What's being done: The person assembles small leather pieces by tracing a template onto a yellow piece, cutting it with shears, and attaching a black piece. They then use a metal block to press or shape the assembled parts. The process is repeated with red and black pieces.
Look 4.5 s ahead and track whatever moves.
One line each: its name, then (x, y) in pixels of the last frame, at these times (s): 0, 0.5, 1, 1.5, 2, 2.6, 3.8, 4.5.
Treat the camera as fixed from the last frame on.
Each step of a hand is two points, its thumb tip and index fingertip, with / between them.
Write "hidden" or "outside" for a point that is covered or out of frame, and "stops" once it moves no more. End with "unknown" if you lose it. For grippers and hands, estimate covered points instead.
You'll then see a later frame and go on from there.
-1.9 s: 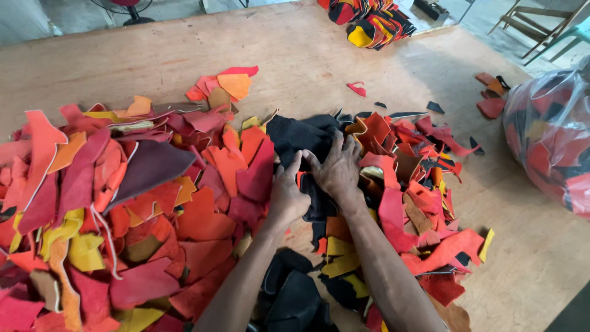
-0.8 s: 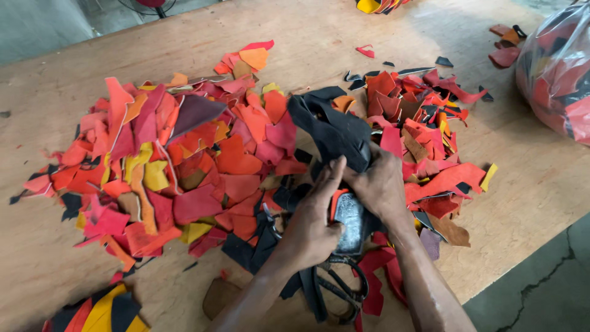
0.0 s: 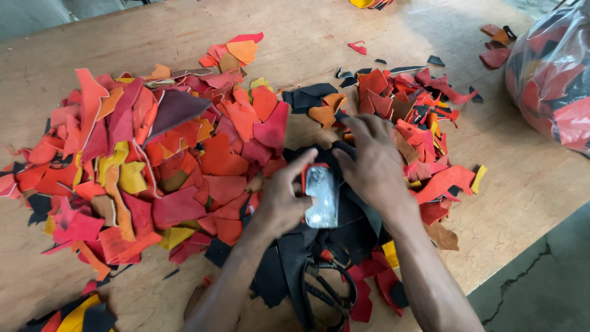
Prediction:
metal block with red leather backing: (320, 196) (310, 140) (313, 134) (333, 182) (331, 232) (328, 213) (306, 217) (302, 230)
small bunch of dark leather scraps: (307, 96) (296, 98) (303, 92) (326, 125) (315, 141) hidden hidden hidden
orange leather scrap: (326, 110) (326, 110) (334, 132) (328, 111) (330, 122) (330, 111) (314, 97) (314, 97)
left hand: (314, 202)/(313, 153) (304, 142)/(297, 111) (309, 134)/(299, 93) (326, 186)/(318, 128) (326, 238)/(320, 188) (322, 219)/(317, 172) (302, 226)/(297, 180) (298, 240)/(291, 195)
right hand: (338, 156)/(350, 124) (295, 119)/(298, 79) (307, 102)/(306, 85) (321, 137)/(337, 129) (362, 161)/(367, 140) (334, 127)/(337, 120) (356, 199)/(356, 167) (354, 229)/(344, 184)

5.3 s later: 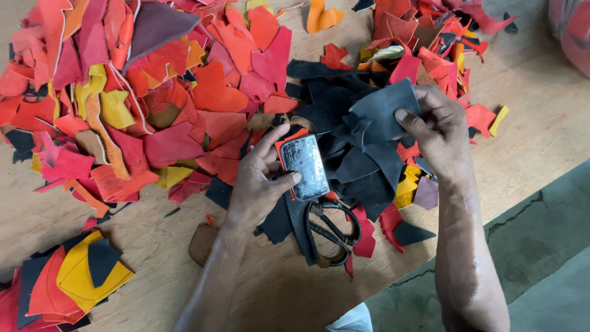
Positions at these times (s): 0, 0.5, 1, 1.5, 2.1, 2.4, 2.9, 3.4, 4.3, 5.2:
metal block with red leather backing: (304, 167) (287, 156) (292, 161) (293, 163) (292, 164) (292, 163) (290, 162) (289, 165) (317, 197) (294, 227)
bunch of black leather scraps: (350, 143) (350, 143) (355, 134) (356, 121) stops
squarish black leather piece: (383, 111) (408, 89) stops
small black leather scrap: hidden hidden hidden hidden (399, 103) (376, 140) hidden hidden hidden hidden
curled black leather piece: hidden hidden hidden hidden hidden (357, 160) (357, 160) (345, 158) (341, 148) (323, 166)
left hand: (301, 177)/(287, 123) (282, 167)/(254, 111) (288, 171)/(285, 135) (288, 173)/(289, 140) (287, 174)/(287, 142) (287, 172)/(287, 141) (286, 172)/(287, 140) (285, 174)/(287, 141) (308, 207)/(320, 164) (282, 239)/(299, 201)
right hand: (399, 115)/(398, 100) (400, 109)/(410, 78) (397, 132)/(397, 120) (375, 139)/(370, 106) (417, 102)/(417, 89) (394, 120)/(401, 95) (354, 100)/(356, 94) (359, 148)/(366, 132) (343, 168)/(344, 156) (312, 190)/(330, 140)

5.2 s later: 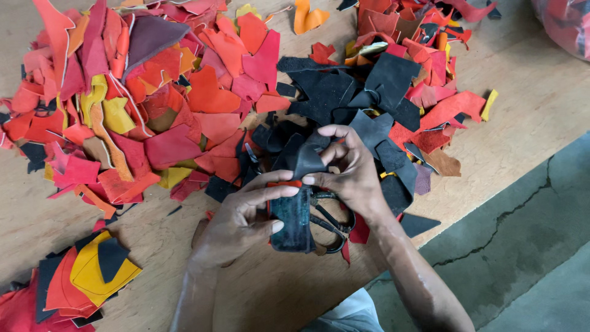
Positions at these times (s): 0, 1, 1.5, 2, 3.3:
metal block with red leather backing: (290, 218) (291, 217) (296, 212) (303, 207) (299, 203)
squarish black leather piece: (391, 79) (391, 79) (391, 79) (371, 84) hidden
curled black leather piece: (311, 155) (305, 154) (303, 146) stops
left hand: (279, 230)/(293, 192) (281, 229)/(288, 179) (288, 223)/(296, 174) (292, 219)/(304, 172) (290, 213)/(295, 163)
right hand: (306, 181)/(320, 133) (344, 162)/(340, 141) (358, 151)/(353, 132) (376, 115)/(387, 91) (356, 159)/(363, 114)

